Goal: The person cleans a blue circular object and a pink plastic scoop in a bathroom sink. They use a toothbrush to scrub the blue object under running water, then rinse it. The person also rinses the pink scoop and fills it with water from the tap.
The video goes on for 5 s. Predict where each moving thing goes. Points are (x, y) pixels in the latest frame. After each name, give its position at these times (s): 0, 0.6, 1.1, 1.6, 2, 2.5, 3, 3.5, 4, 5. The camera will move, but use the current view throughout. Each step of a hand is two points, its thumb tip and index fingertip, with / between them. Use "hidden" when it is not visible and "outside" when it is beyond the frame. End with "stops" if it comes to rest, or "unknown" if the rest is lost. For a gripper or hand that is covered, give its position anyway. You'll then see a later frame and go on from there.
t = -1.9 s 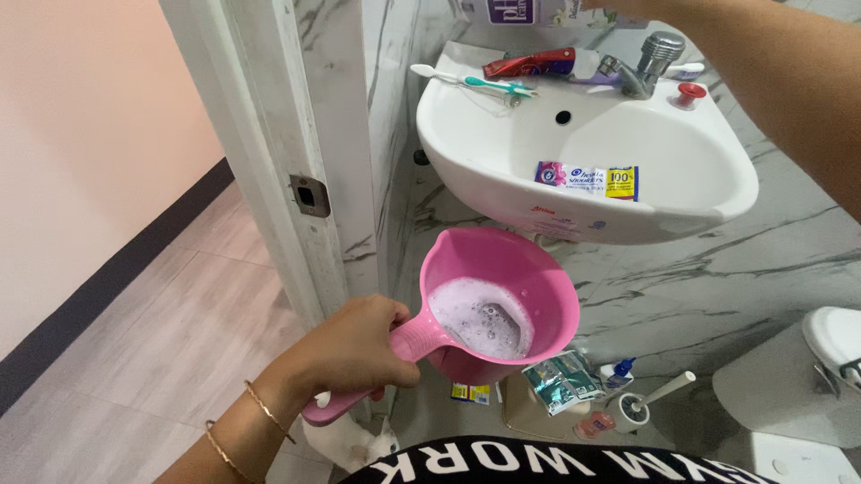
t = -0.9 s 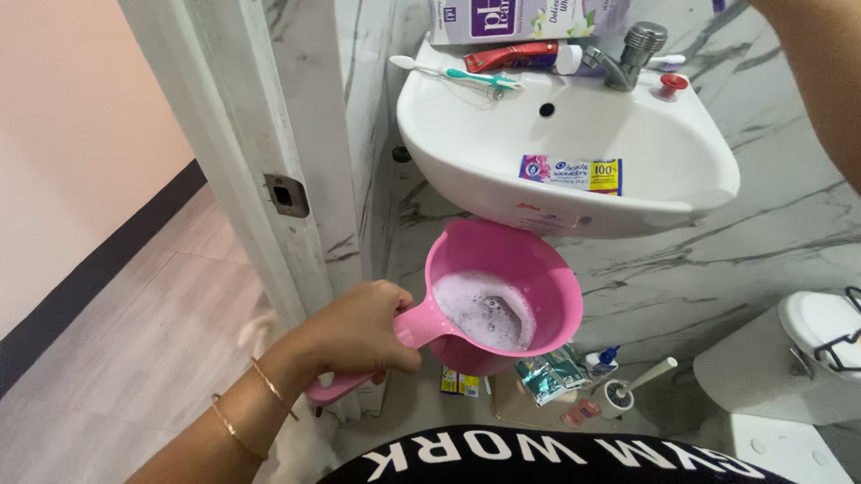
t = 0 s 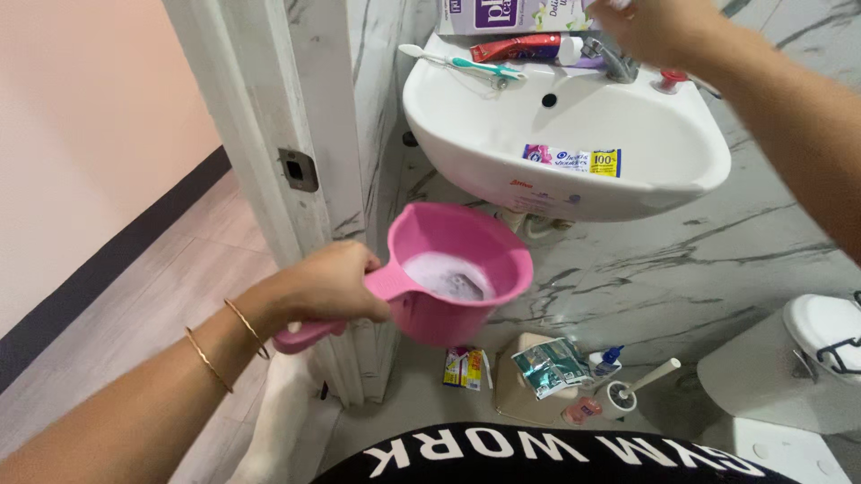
pink plastic scoop: (455, 269) (435, 293) (550, 166) (626, 106) (606, 107) (569, 95) (572, 102) stops
gray hinged plastic filter: (461, 285) (449, 277) (489, 221) (525, 170) (551, 133) (543, 141) (530, 131) (527, 81) (498, 38) (510, 41)
left hand: (381, 318)/(371, 309) (264, 347)/(277, 306) (315, 144)/(320, 113) (438, 113)/(423, 103) (436, 133)/(432, 118) (406, 139)/(413, 114) (483, 123)/(499, 68) (519, 78)/(504, 12) (484, 29)/(476, 2) (506, 39)/(502, 27)
right hand: (599, 19)/(599, 21) (522, 105)/(502, 92) (553, 10)/(521, 8) (613, 175)/(609, 148) (624, 194)/(609, 188) (612, 70)/(606, 60) (537, 152)/(533, 143) (561, 51)/(547, 47) (547, 129)/(534, 115) (567, 23)/(567, 3)

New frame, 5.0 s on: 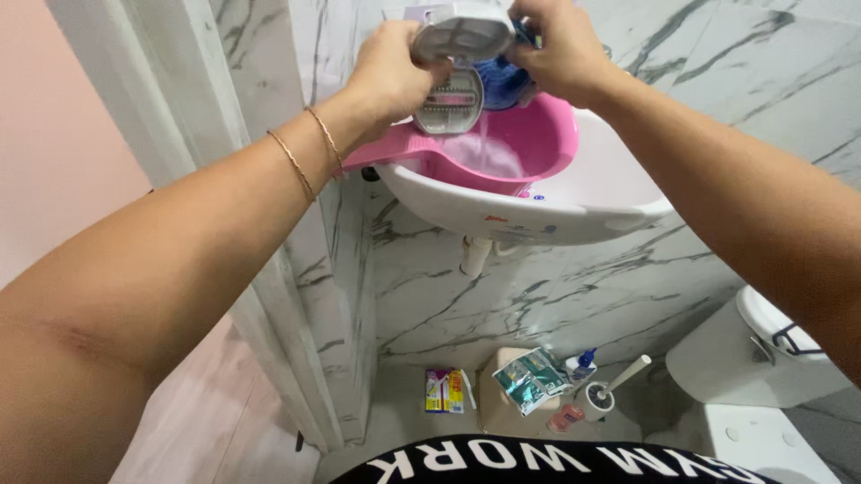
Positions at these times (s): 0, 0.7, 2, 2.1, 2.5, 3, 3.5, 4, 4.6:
pink plastic scoop: (500, 141) (504, 129) outside outside (838, 360) (815, 300) (806, 284) (811, 278) (802, 281)
gray hinged plastic filter: (455, 70) (447, 49) outside outside (820, 300) (762, 280) (738, 284) (748, 277) (740, 287)
blue circular plastic piece: (499, 81) (463, 14) outside outside (827, 251) (745, 245) (721, 250) (729, 245) (722, 254)
left hand: (450, 69)/(447, 57) (441, 32)/(440, 36) unknown
right hand: (507, 50)/(506, 32) (553, 148)/(555, 151) outside outside outside (839, 328)/(829, 334) (829, 299)/(826, 308) (819, 300)/(828, 308) (813, 304)/(804, 313)

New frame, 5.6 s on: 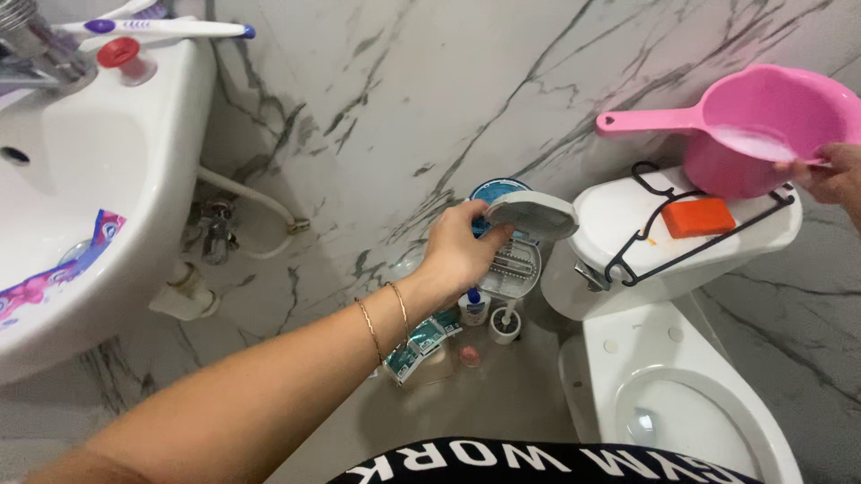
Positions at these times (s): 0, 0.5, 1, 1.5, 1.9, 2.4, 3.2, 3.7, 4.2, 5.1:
pink plastic scoop: (774, 129) (785, 138) (326, 249) stops
gray hinged plastic filter: (522, 239) (509, 206) (474, 134) (40, 73) (112, 150) (114, 145) (116, 163) (103, 167) (130, 167) (122, 166)
blue circular plastic piece: (498, 198) (476, 169) (316, 125) hidden outside outside outside outside stops
chrome tap knob: (13, 13) hidden hidden hidden outside outside outside stops
left hand: (511, 227)/(499, 217) (500, 197)/(497, 190) (455, 127)/(460, 119) outside/(39, 48) (80, 161)/(109, 164) (89, 165)/(130, 169) (82, 163)/(113, 152) (72, 150)/(92, 128) (128, 149)/(130, 130) (96, 134)/(111, 118)
right hand: (814, 153)/(794, 178) (809, 143)/(814, 151) (712, 110)/(737, 65) (169, 19)/outside outside outside (44, 112)/(42, 104) outside/(5, 97) (27, 103)/(18, 99) (54, 129)/(42, 124)

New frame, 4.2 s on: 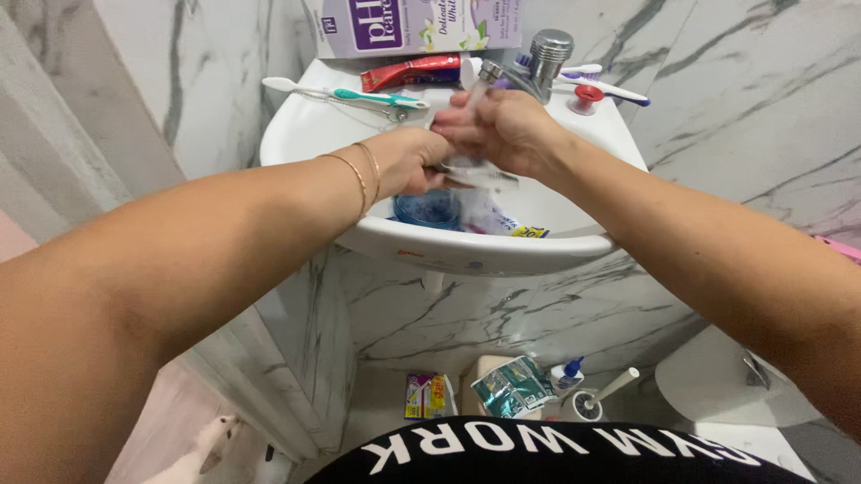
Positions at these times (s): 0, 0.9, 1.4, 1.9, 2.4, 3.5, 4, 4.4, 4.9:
gray hinged plastic filter: (471, 167) (463, 164) (465, 151) (453, 140) (467, 142) (456, 163) (475, 160) (472, 140) (474, 146)
teal and white toothbrush: (344, 94) (344, 94) (344, 94) (344, 94) (344, 94) (344, 94) (334, 86) (501, 84) (504, 125)
left hand: (455, 154)/(458, 141) (444, 137)/(450, 130) (457, 119)/(462, 133) (446, 113)/(446, 113) (461, 119)/(464, 139) (450, 142)/(465, 144) (465, 112)/(480, 129) (462, 142)/(468, 145) (460, 147)/(470, 146)
right hand: (476, 110)/(462, 105) (469, 129)/(454, 123) (464, 118)/(455, 120) (456, 128)/(447, 124) (465, 128)/(459, 121) (460, 119)/(469, 120) (345, 94)/(332, 74) (456, 45)/(463, 76) (496, 127)/(503, 121)

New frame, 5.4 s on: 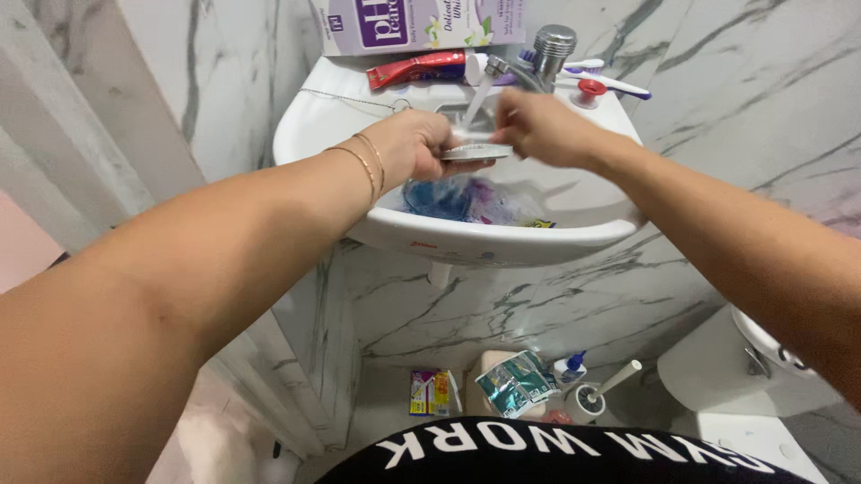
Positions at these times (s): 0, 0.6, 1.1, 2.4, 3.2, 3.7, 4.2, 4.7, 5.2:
gray hinged plastic filter: (472, 138) (483, 135) (487, 140) (486, 145) (486, 130) (495, 128) (502, 138) (503, 135) (465, 153)
teal and white toothbrush: (495, 136) (513, 115) (509, 126) (498, 129) (515, 111) (523, 111) (519, 110) (516, 117) (468, 116)
left hand: (462, 138)/(471, 140) (460, 140)/(467, 128) (461, 139)/(464, 131) (459, 134)/(460, 122) (459, 95)/(469, 99) (456, 130)/(464, 126) (461, 147)/(462, 113) (461, 145)/(464, 100) (442, 131)/(452, 130)
right hand: (502, 131)/(512, 122) (512, 119)/(526, 113) (509, 127)/(522, 119) (506, 124)/(520, 118) (523, 117)/(528, 117) (536, 112)/(546, 111) (521, 119)/(530, 112) (519, 118)/(527, 107) (478, 127)/(478, 123)

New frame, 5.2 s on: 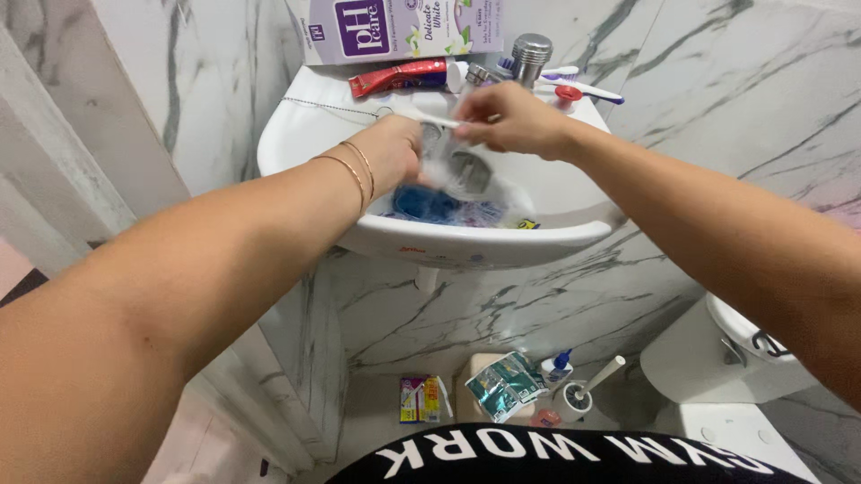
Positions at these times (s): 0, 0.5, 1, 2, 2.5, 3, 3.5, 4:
gray hinged plastic filter: (452, 161) (448, 147) (427, 122) (462, 133) (477, 144) (480, 134) (455, 129) (443, 132)
teal and white toothbrush: (455, 125) (467, 133) (495, 142) (504, 133) (511, 135) (496, 125) (496, 141) (472, 147)
left hand: (429, 140)/(438, 139) (424, 120)/(437, 122) (405, 87)/(422, 95) (443, 129)/(452, 126) (456, 147)/(464, 147) (462, 135)/(472, 133) (441, 126)/(445, 126) (444, 110)/(435, 109)
right hand: (464, 135)/(464, 132) (467, 139)/(459, 147) (504, 149)/(490, 148) (523, 134)/(515, 139) (520, 132)/(523, 139) (513, 125)/(521, 125) (512, 135)/(523, 140) (484, 138)/(484, 138)

